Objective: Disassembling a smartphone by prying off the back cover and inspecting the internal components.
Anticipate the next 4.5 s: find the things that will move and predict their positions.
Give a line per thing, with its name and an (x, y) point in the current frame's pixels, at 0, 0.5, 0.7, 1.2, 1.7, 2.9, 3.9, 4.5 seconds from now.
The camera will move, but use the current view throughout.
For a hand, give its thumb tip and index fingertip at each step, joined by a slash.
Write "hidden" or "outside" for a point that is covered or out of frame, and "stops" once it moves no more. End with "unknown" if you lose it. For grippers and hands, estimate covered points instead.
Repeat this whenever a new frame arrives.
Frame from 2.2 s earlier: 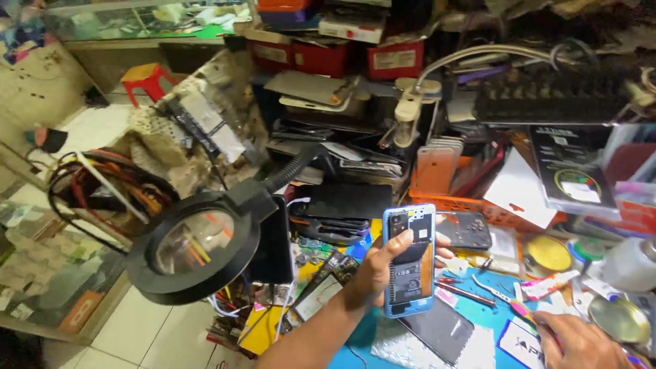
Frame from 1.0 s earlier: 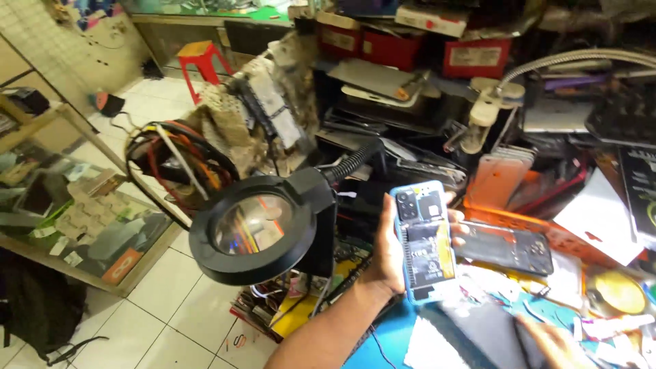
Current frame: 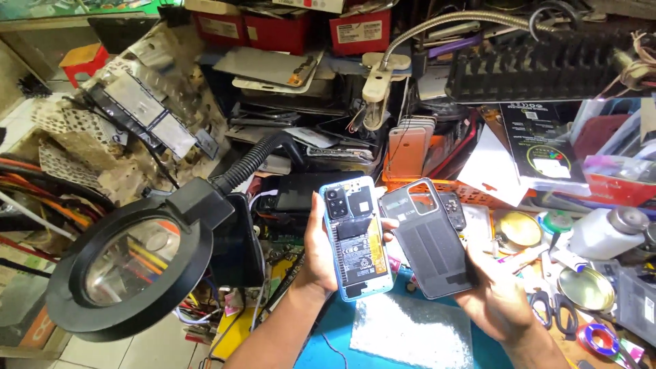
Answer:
blue smartphone body: (356, 238) (351, 232) (352, 232) (357, 234) (357, 233) (354, 230) (367, 237) (372, 242)
phone back cover: (427, 239) (459, 225) (466, 224) (457, 232) (444, 232) (410, 294) stops
thin metal pry tool: hidden hidden hidden hidden hidden (437, 261) (413, 273) (409, 276)
left hand: (313, 194)/(381, 195) (310, 194)/(369, 187) (343, 206)/(370, 185) (342, 207)/(375, 189) (318, 197)/(376, 186) (311, 202)/(371, 182) (329, 217)/(385, 195) (342, 225)/(393, 201)
right hand: (473, 247)/(440, 234) (493, 245)/(454, 225) (494, 259)/(474, 231) (477, 273)/(447, 232) (475, 248)/(432, 238) (454, 271)/(448, 263) (422, 281)/(419, 275) (418, 291)/(419, 280)

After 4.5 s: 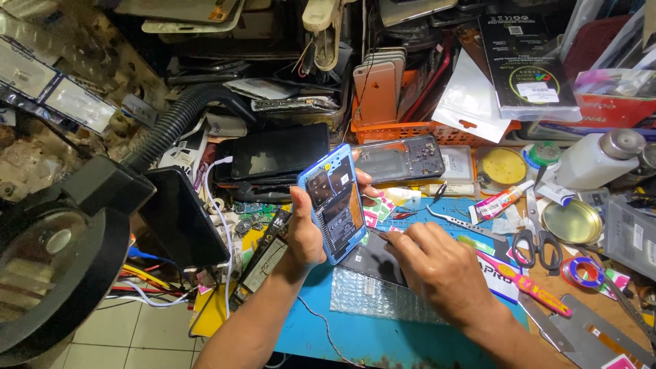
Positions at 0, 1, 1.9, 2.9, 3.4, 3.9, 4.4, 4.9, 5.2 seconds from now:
blue smartphone body: (333, 205) (331, 204) (318, 196) (333, 205) stops
thin metal pry tool: (381, 234) (382, 234) (367, 251) stops
left hand: (293, 190)/(355, 155) (289, 187)/(351, 152) (265, 175)/(330, 143) (293, 193)/(351, 155) (298, 199)/(354, 159) (296, 198)/(351, 156) stops
right hand: (392, 248)/(393, 236) (386, 249)/(394, 236) (368, 262)/(374, 250) (386, 258)/(380, 253) (375, 259)/(378, 250) (373, 259)/(374, 248) (372, 258)/(372, 245) (366, 267)/(369, 236) (372, 258)/(377, 251)

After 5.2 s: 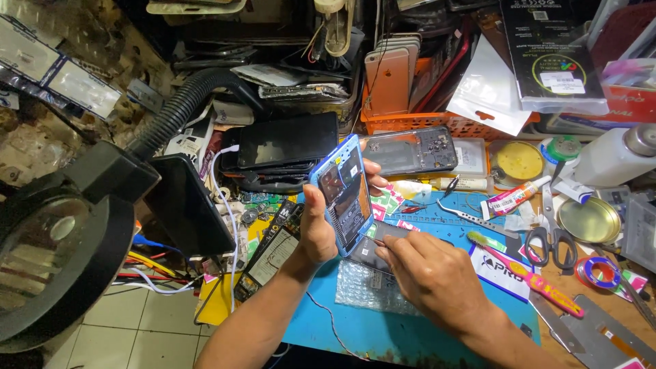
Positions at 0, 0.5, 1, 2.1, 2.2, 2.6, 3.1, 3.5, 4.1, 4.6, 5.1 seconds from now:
blue smartphone body: (342, 196) (342, 196) (332, 191) (339, 195) (339, 195) (335, 193) (333, 192) (342, 199) (358, 209) stops
thin metal pry tool: (377, 242) (377, 241) (380, 240) (374, 250) (373, 249) (379, 251) (388, 236) (390, 240) (389, 210) (353, 190) (351, 193)
left hand: (305, 189)/(362, 147) (304, 188)/(360, 145) (284, 175)/(349, 138) (294, 180)/(356, 142) (293, 181)/(356, 142) (288, 178)/(352, 139) (281, 174)/(350, 139) (298, 181)/(362, 147) (309, 166)/(387, 155) (325, 172)/(384, 165) (331, 177)/(391, 168)
right hand: (381, 254)/(386, 246) (381, 254)/(383, 241) (386, 254)/(388, 240) (378, 261)/(391, 259) (386, 258)/(385, 253) (376, 265)/(382, 245) (396, 249)/(396, 236) (408, 252)/(399, 241) (401, 222)/(397, 203) (369, 197)/(368, 189) (377, 195)/(370, 192)

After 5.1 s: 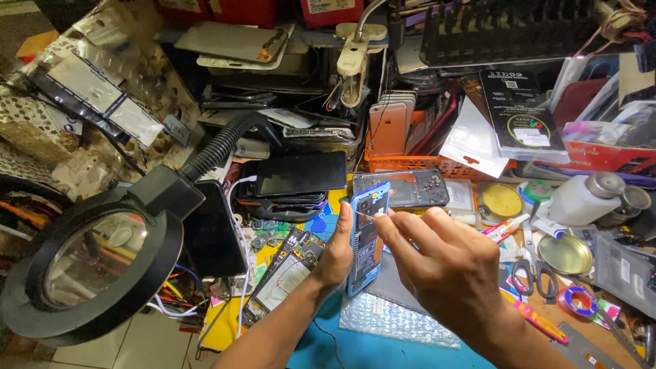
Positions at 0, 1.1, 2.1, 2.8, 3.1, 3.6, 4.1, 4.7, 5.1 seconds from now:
blue smartphone body: (367, 239) (345, 220) (335, 214) (333, 216) (333, 219) (344, 224) (362, 236) stops
phone back cover: (395, 288) (398, 282) (378, 240) (388, 261) (388, 264) (438, 214) (372, 234) (368, 235) (367, 235)
thin metal pry tool: (368, 216) (485, 265) stops
left hand: (344, 206)/(393, 200) (303, 185)/(366, 173) (333, 220)/(357, 171) (322, 216)/(358, 173) (326, 221)/(362, 174) (296, 187)/(362, 170) (321, 204)/(375, 186) (339, 210)/(374, 187) (373, 231)/(380, 188)
right hand: (388, 219)/(382, 217) (404, 326)/(413, 261) (394, 291)/(397, 227) (436, 250)/(382, 255) (435, 253)/(383, 251) (477, 258)/(427, 225) (371, 287)/(380, 237) (365, 288)/(374, 238) (365, 292)/(375, 240)

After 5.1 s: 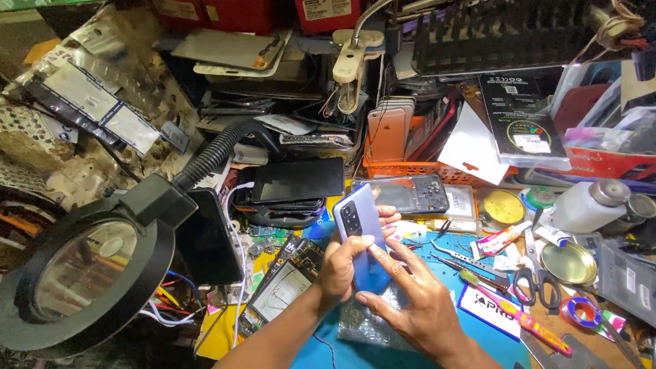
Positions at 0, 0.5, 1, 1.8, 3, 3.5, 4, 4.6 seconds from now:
blue smartphone body: (362, 244) (388, 277) (383, 245) (350, 232) (358, 219) (388, 250) (400, 265) (414, 275)
phone back cover: (364, 243) (388, 277) (383, 245) (350, 232) (358, 219) (388, 250) (400, 265) (414, 275)
left hand: (370, 239)/(377, 195) (395, 265)/(404, 244) (390, 225)/(401, 230) (346, 213)/(361, 186) (365, 220)/(362, 197) (401, 257)/(407, 236) (412, 275)/(418, 261) (424, 283)/(437, 272)
right hand: (362, 301)/(372, 249) (409, 233)/(402, 230) (412, 242)/(407, 227) (371, 285)/(374, 264) (401, 263)/(396, 238) (414, 255)/(426, 207) (432, 244)/(436, 213) (437, 230)/(452, 240)

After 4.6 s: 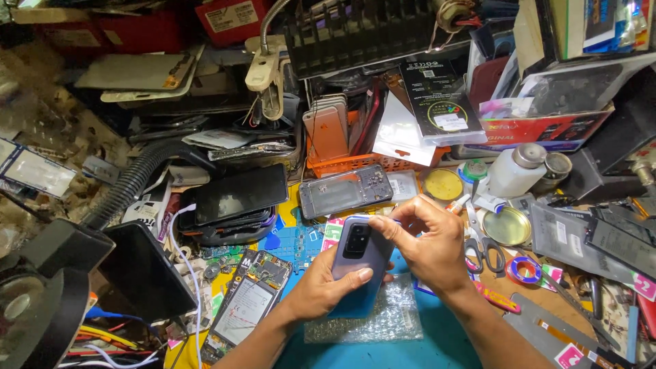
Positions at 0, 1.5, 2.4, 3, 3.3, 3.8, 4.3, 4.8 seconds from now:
blue smartphone body: (360, 268) (316, 249) (306, 228) (301, 228) (302, 229) (300, 226) (306, 232) (344, 262)
phone back cover: (360, 268) (318, 249) (306, 228) (301, 228) (302, 229) (300, 226) (306, 232) (344, 262)
left hand: (370, 273)/(384, 260) (288, 221)/(329, 210) (315, 228)/(320, 195) (308, 223)/(314, 195) (315, 229)/(311, 204) (304, 222)/(315, 207) (313, 227)/(304, 206) (355, 257)/(359, 235)
right hand: (374, 220)/(389, 226) (316, 320)/(311, 261) (328, 279)/(353, 232) (350, 251)/(337, 243) (343, 255)/(346, 256) (329, 267)/(339, 228) (346, 257)/(345, 231) (371, 235)/(371, 206)

